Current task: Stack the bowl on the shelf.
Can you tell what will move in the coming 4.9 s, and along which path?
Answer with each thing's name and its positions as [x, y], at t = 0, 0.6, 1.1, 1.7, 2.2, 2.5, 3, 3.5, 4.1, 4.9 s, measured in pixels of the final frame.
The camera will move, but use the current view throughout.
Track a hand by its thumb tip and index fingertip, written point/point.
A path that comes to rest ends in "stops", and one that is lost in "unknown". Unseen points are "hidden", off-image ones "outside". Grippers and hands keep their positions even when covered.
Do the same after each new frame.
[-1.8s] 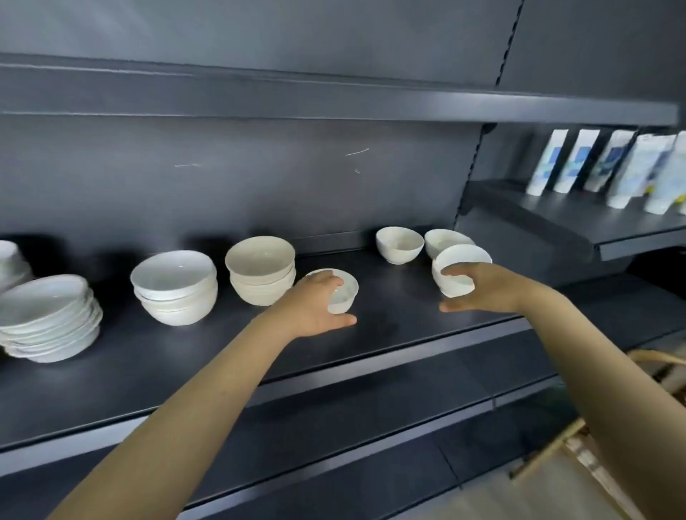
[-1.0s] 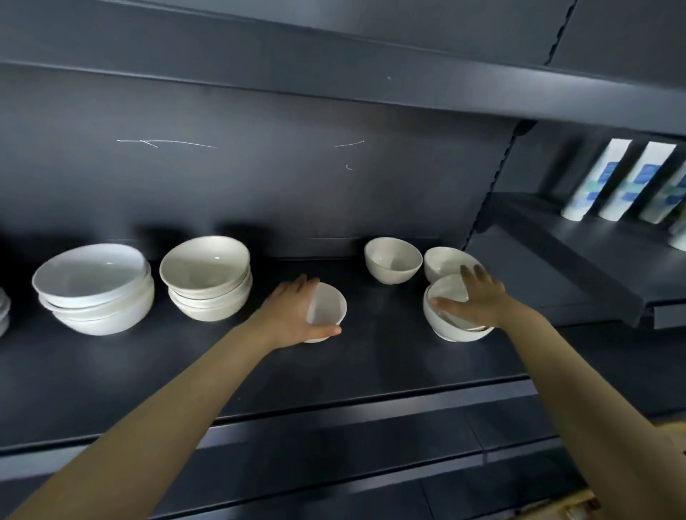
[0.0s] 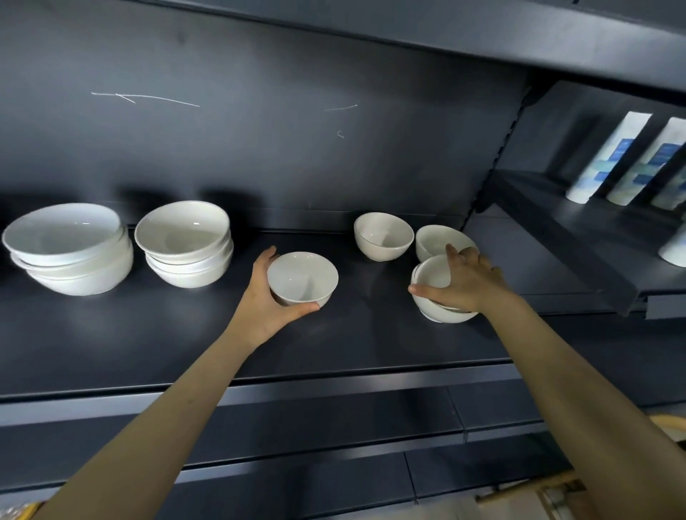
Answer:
small white bowl: [302, 281] [302, 281] [302, 281] [302, 280] [302, 285] [303, 300] [302, 283] [296, 264] stops
small off-white bowl: [437, 281] [441, 282] [438, 281] [445, 272] [331, 250] [301, 262] [299, 251] [297, 236] stops
medium white bowl: [442, 309] [442, 309] [442, 309] [442, 309] [442, 309] [442, 309] [442, 309] [442, 309] [398, 289] [385, 285]
left hand: [317, 308]/[275, 246] [317, 307]/[278, 249] [318, 306]/[280, 250] [319, 307]/[277, 250] [311, 313]/[267, 254] [311, 313]/[279, 266] [310, 289]/[281, 255] [313, 273]/[277, 261] [396, 323]/[375, 269] [379, 325]/[364, 267]
right hand: [409, 287]/[448, 245] [410, 290]/[444, 246] [409, 287]/[443, 254] [412, 273]/[443, 243] [306, 269]/[315, 208] [278, 282]/[283, 223] [288, 256]/[299, 215] [411, 287]/[441, 243] [423, 260]/[433, 249] [423, 248]/[458, 218]

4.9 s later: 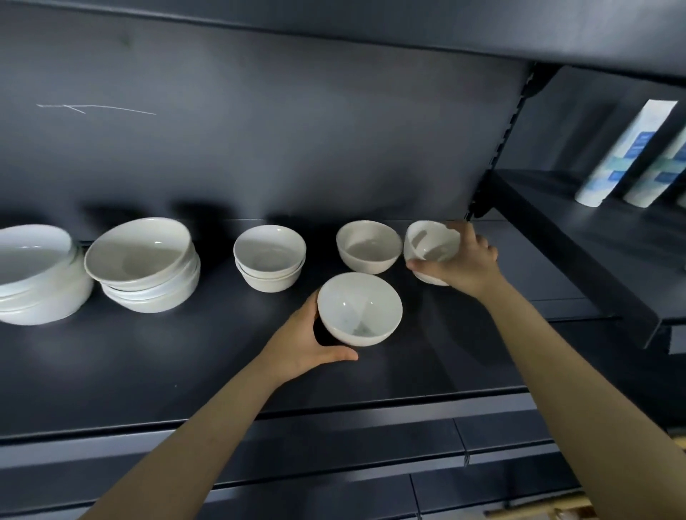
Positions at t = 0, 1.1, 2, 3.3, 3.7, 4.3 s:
medium white bowl: [360, 309] [336, 331] [351, 322] [349, 329] [346, 329] [351, 327]
cream bowl: [432, 251] [349, 299] [354, 292] [353, 312] stops
beige bowl: [369, 247] [369, 247] [362, 240] [343, 280] [351, 281] [354, 281]
left hand: [355, 353]/[340, 287] [353, 351]/[336, 297] [348, 342]/[330, 288] [349, 344]/[331, 293] [348, 342]/[331, 292] [351, 338]/[333, 286]
right hand: [407, 263]/[449, 227] [351, 343]/[343, 254] [331, 251]/[371, 230] [334, 317]/[337, 237] [335, 291]/[345, 231] [383, 270]/[373, 256]

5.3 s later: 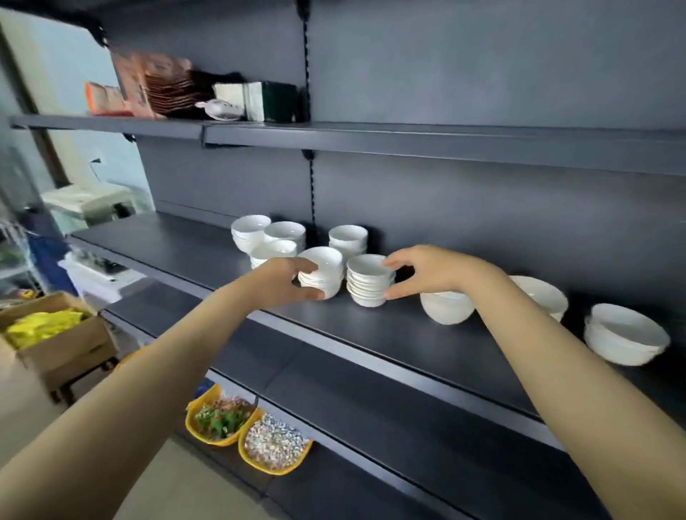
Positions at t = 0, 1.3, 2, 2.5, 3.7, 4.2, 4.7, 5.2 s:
stack of three white bowls: [251, 233] [251, 233] [237, 236] [227, 238] [228, 239] [205, 220] [153, 195] [108, 192]
left hand: [323, 295]/[318, 272] [228, 246]/[223, 224] [219, 247]/[229, 224] [207, 242]/[216, 225] [211, 253]/[222, 237] [194, 237]/[200, 221] [142, 210]/[146, 197] [95, 206]/[102, 194]
right hand: [384, 295]/[380, 263] [234, 221]/[246, 209] [227, 223]/[246, 206] [210, 236]/[240, 218] [215, 237]/[239, 228] [203, 213]/[209, 205] [153, 186]/[156, 181] [106, 181]/[114, 178]

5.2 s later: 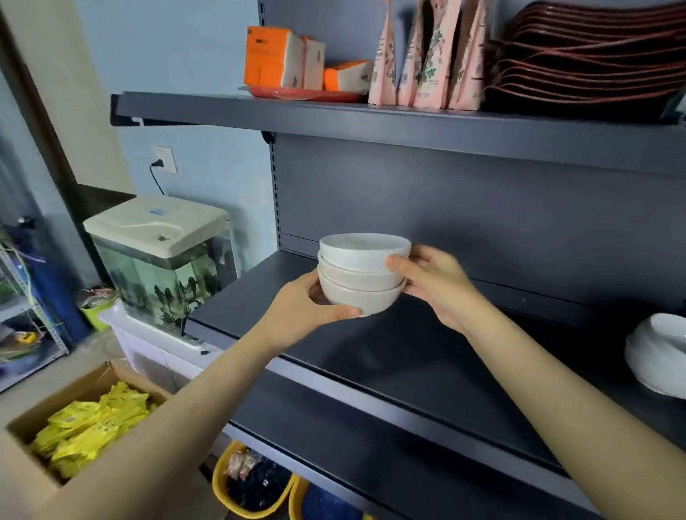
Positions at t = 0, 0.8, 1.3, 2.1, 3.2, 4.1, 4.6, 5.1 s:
stack of three white bowls: [362, 273] [287, 270] [268, 264] [286, 246] [293, 243] stops
left hand: [357, 313]/[349, 277] [275, 302]/[278, 273] [252, 292]/[266, 262] [273, 271]/[281, 249] [263, 262]/[279, 237] [529, 501]/[549, 437] [634, 455]/[633, 411] outside
right hand: [386, 259]/[387, 245] [296, 266]/[304, 254] [268, 269]/[286, 249] [279, 246]/[296, 230] [291, 274]/[322, 252] outside outside outside

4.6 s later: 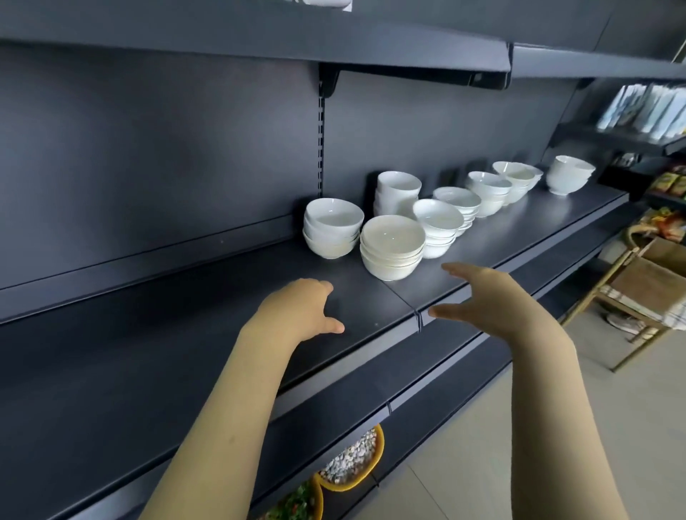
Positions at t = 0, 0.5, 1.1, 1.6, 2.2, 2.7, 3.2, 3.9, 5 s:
stack of cream bowls: [392, 247] [392, 247] [392, 246] [390, 253] [389, 253] [380, 252] [300, 265] [50, 404] outside
left hand: [343, 323]/[329, 289] [381, 287]/[359, 250] [402, 274]/[369, 242] [403, 280]/[368, 250] [411, 284]/[368, 246] [399, 283]/[361, 251] [329, 307]/[275, 265] [58, 507]/outside outside
right hand: [429, 311]/[441, 260] [431, 262]/[436, 229] [417, 250]/[408, 223] [419, 251]/[408, 225] [420, 254]/[410, 221] [422, 249]/[406, 216] [351, 265]/[330, 224] [78, 437]/[58, 344] outside

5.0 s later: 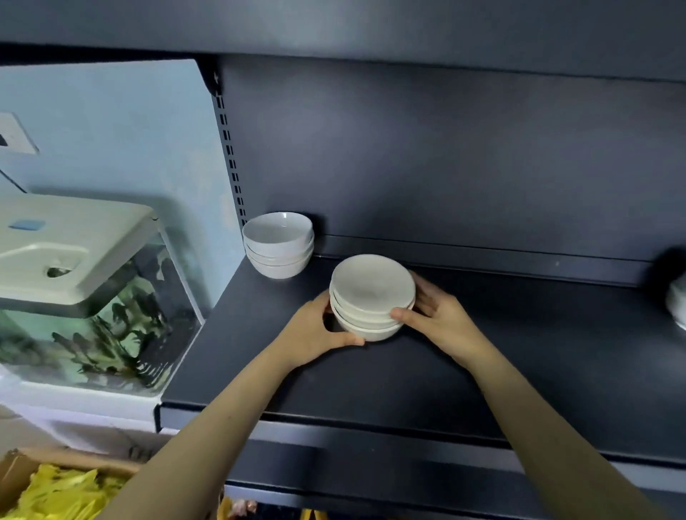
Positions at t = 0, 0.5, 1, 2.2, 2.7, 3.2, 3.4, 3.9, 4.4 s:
stack of cream bowls: [371, 297] [370, 263] [371, 253] [362, 251] stops
left hand: [364, 342]/[353, 289] [360, 297]/[344, 257] [363, 282]/[343, 246] outside outside outside outside/[677, 300] outside outside
right hand: [392, 318]/[397, 271] [381, 268]/[385, 238] [383, 257]/[388, 229] outside outside outside outside outside outside

